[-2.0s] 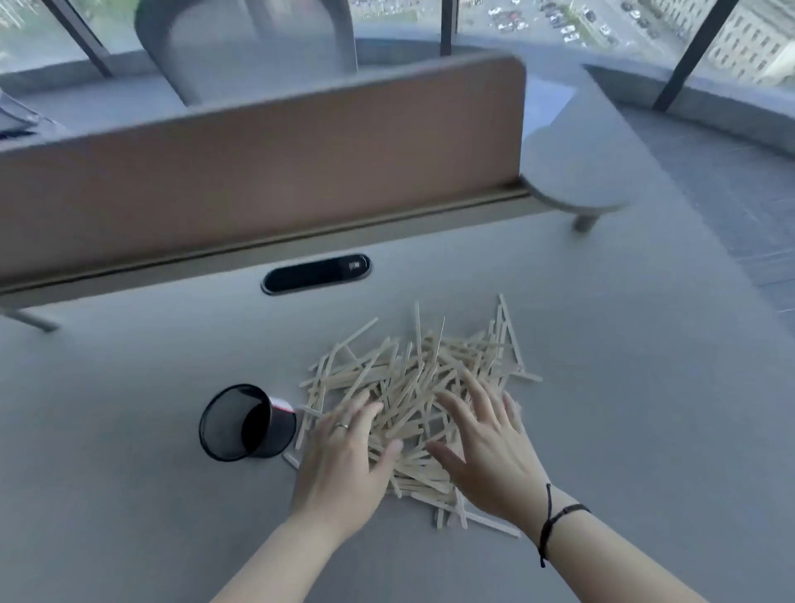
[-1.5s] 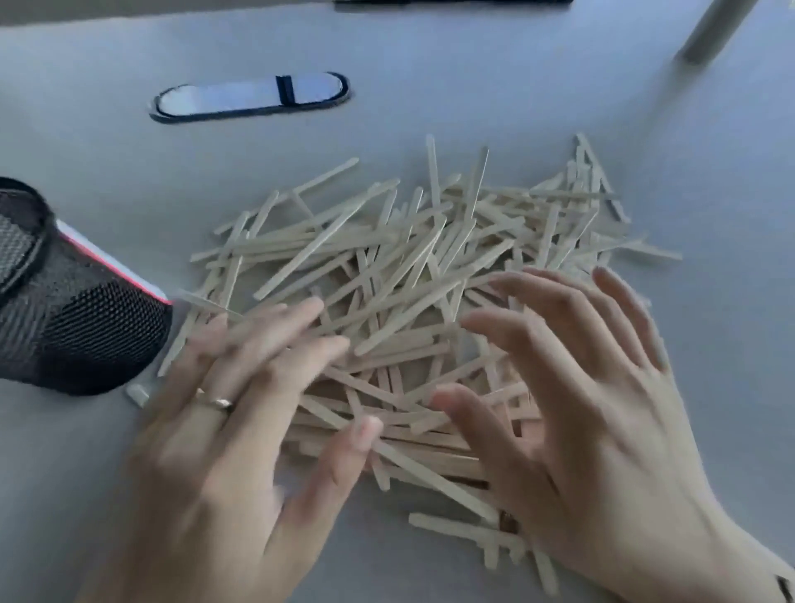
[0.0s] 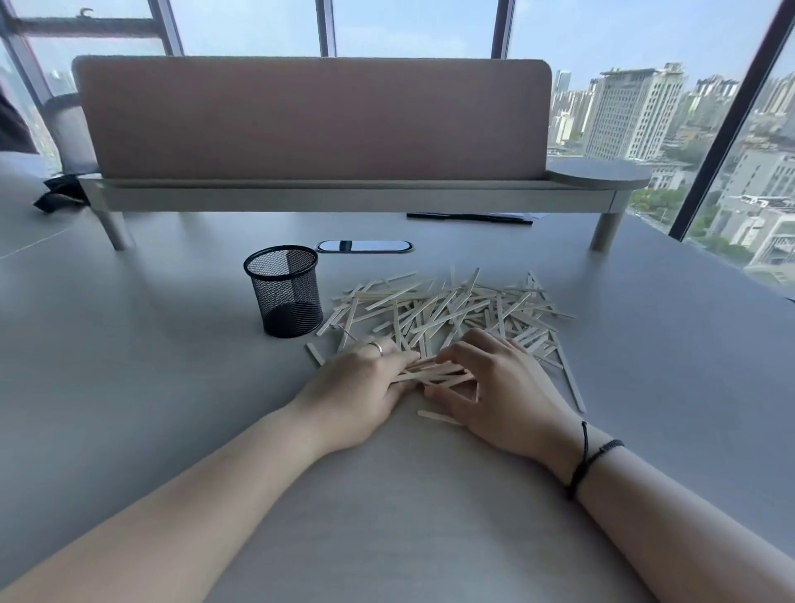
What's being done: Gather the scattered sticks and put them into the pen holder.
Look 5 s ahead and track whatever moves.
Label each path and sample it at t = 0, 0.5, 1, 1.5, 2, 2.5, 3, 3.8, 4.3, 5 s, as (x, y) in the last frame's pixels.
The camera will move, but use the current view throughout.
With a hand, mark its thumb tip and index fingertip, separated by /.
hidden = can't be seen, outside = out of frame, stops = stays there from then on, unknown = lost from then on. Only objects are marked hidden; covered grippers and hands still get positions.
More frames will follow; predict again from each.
bunch of wooden sticks: hidden (429, 330) (426, 310) (399, 296) (319, 245) (344, 246) (366, 303) (357, 302) (357, 300) (353, 308)
bunch of wooden sticks: hidden hidden hidden hidden hidden (424, 366) (419, 371) (423, 347) (425, 337) (403, 274)
left hand: (412, 380)/(415, 355) (383, 356)/(412, 319) (408, 323)/(409, 302) (402, 292)/(372, 320) (343, 237)/(336, 293) (373, 247)/(350, 295) (396, 286)/(359, 328) (376, 281)/(355, 325) (373, 281)/(355, 323) (372, 274)/(353, 312)
right hand: (427, 389)/(435, 365) (439, 355)/(456, 322) (439, 361)/(461, 294) (398, 348)/(406, 315) (432, 355)/(435, 339) (415, 386)/(416, 348) (399, 363)/(427, 358) (415, 313)/(454, 346) (393, 358)/(449, 345) (371, 250)/(409, 284)

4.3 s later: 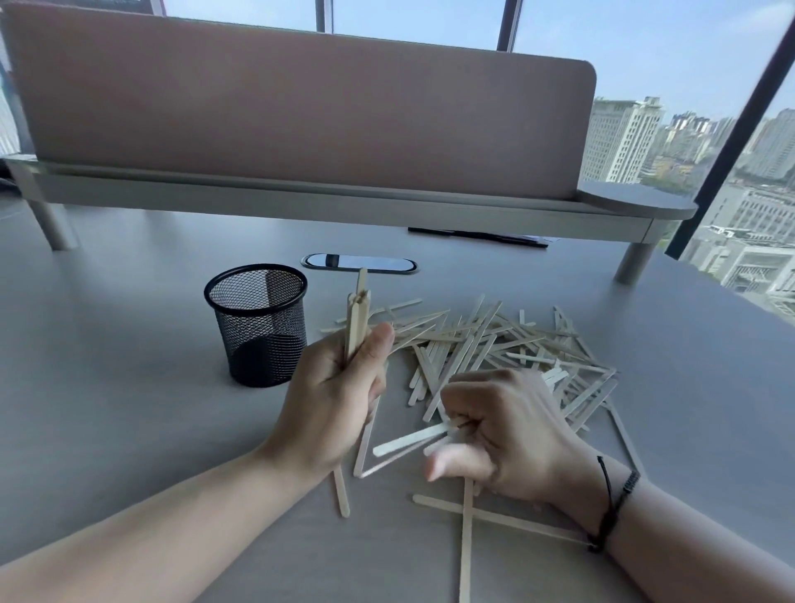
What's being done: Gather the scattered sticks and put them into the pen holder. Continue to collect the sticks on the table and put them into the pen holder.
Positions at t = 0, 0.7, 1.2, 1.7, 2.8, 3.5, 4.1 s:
bunch of wooden sticks: (356, 346) (351, 360) (349, 362) (221, 160) (245, 287) stops
bunch of wooden sticks: (460, 420) (433, 327) (417, 373) (363, 241) hidden (284, 298) (284, 298)
pile of loose wooden sticks: (484, 361) (484, 361) (484, 361) (484, 361) (484, 361) (509, 384) (483, 384)
left hand: (384, 329)/(354, 382) (384, 320)/(353, 371) (384, 325)/(351, 391) (250, 76)/(211, 177) (386, 264)/(367, 238) (421, 365)/(410, 366) (456, 447)/(412, 335)
right hand: (415, 458)/(485, 423) (384, 285)/(436, 337) (383, 303)/(418, 374) (335, 142)/(383, 212) (415, 347)/(407, 326) (424, 475)/(427, 448) (536, 359)/(565, 341)

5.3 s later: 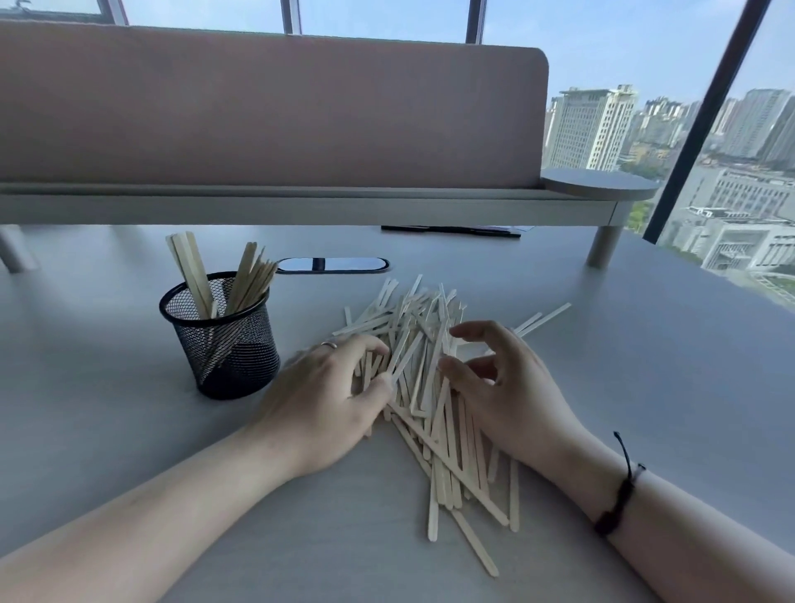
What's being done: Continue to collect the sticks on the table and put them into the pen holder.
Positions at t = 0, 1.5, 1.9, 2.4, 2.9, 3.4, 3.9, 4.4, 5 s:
bunch of wooden sticks: hidden (401, 316) (397, 306) (376, 266) (300, 264) (336, 310) (322, 319) (308, 303) (316, 319)
bunch of wooden sticks: hidden hidden hidden hidden hidden hidden (385, 395) (404, 386) (410, 347)
pile of loose wooden sticks: (422, 373) (408, 383) stops
left hand: (394, 371)/(390, 349) (413, 294)/(402, 309) (400, 287)/(402, 291) (423, 220)/(414, 272) (311, 163)/(308, 268) (383, 274)/(344, 338) (351, 288)/(325, 350) (346, 273)/(331, 325) (358, 281)/(334, 334)
right hand: (442, 356)/(446, 333) (456, 353)/(458, 327) (456, 355)/(456, 330) (419, 387)/(436, 336) (394, 448)/(400, 343) (371, 447)/(369, 339) (348, 449)/(353, 368) (352, 421)/(412, 392) (386, 348)/(440, 360)

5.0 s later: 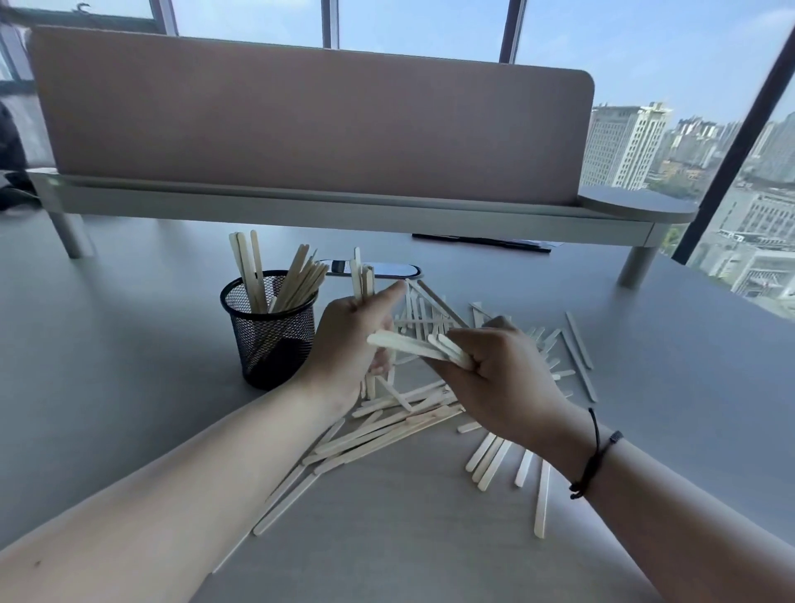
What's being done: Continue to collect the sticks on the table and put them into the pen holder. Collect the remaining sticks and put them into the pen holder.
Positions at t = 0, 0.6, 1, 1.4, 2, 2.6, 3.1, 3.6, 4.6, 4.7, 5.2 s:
bunch of wooden sticks: (364, 321) (379, 327) (371, 305) (350, 289) (445, 348) (381, 311) (389, 335) (308, 189) (288, 295) stops
bunch of wooden sticks: (453, 353) (537, 270) (526, 273) (530, 288) (567, 276) (511, 301) (437, 386) (421, 282) (296, 297) stops
pile of loose wooden sticks: (441, 398) (441, 398) (441, 398) (441, 398) (441, 398) (441, 398) (441, 398) (441, 398) (441, 398) (441, 398) (472, 389)
left hand: (404, 287)/(382, 336) (415, 297)/(391, 349) (392, 255)/(415, 290) (368, 232)/(367, 293) (501, 363)/(482, 388) (422, 273)/(398, 326) (435, 299)/(394, 337) (351, 109)/(294, 176) (306, 181)/(308, 190) (362, 194)/(354, 199) (447, 355)/(410, 318)
right hand: (430, 352)/(482, 368) (479, 225)/(529, 298) (483, 228)/(533, 290) (497, 216)/(542, 277) (565, 198)/(584, 264) (475, 235)/(524, 301) (380, 353)/(415, 400) (388, 200)/(437, 262) (374, 268)/(375, 261) (432, 307)/(439, 286) (506, 342)/(519, 332)

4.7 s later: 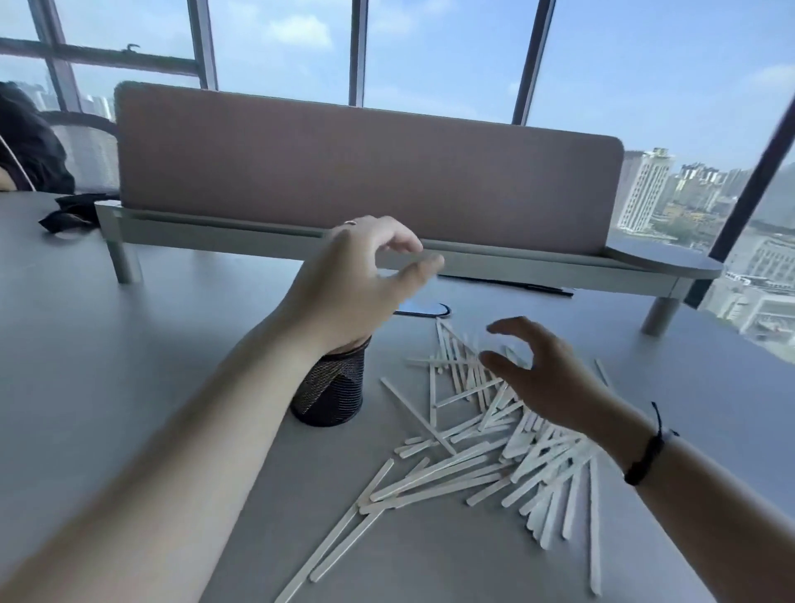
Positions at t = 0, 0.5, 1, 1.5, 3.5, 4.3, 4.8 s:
pile of loose wooden sticks: (484, 435) (523, 437) (523, 442) (537, 441) (564, 427) (542, 431) (548, 439)
left hand: (437, 253)/(424, 254) (497, 403)/(452, 360) (547, 475)/(529, 381) (599, 538)/(538, 395) (487, 425)/(476, 390) (502, 484)/(494, 418) (486, 469)/(491, 426)
right hand: (481, 353)/(484, 332) (549, 391)/(557, 380) (521, 402)/(519, 386) (561, 448)/(542, 384) (406, 465)/(401, 423) (525, 392)/(535, 385) (531, 397)/(551, 400)

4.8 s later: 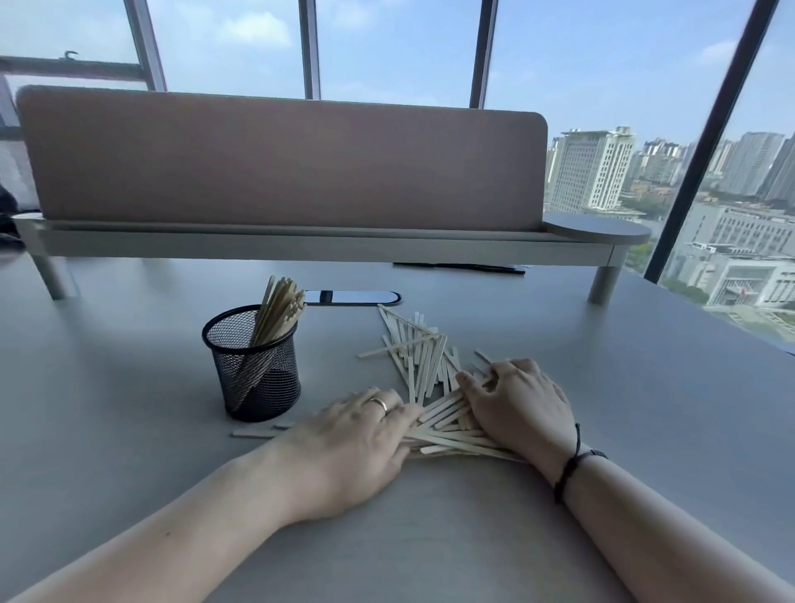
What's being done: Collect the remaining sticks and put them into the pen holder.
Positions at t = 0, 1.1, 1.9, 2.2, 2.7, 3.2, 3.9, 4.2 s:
bunch of wooden sticks: (397, 433) (362, 388) (359, 375) (365, 363) (316, 358) (305, 364) (302, 359) (291, 350)
bunch of wooden sticks: hidden hidden hidden hidden (432, 435) (430, 430) (426, 410) (428, 412)
pile of loose wooden sticks: (435, 404) (417, 414) stops
left hand: (407, 444)/(421, 403) (362, 395)/(351, 384) (385, 375)/(338, 409) (390, 368)/(344, 402) (363, 352)/(316, 393) (347, 337)/(313, 389) (337, 328)/(302, 382) (323, 312)/(291, 365)
right hand: (462, 371)/(487, 374) (474, 347)/(480, 367) (418, 403)/(419, 359) (412, 384)/(411, 386) (431, 411)/(429, 398) (412, 468)/(414, 405) (381, 447)/(432, 403) (383, 447)/(439, 415)

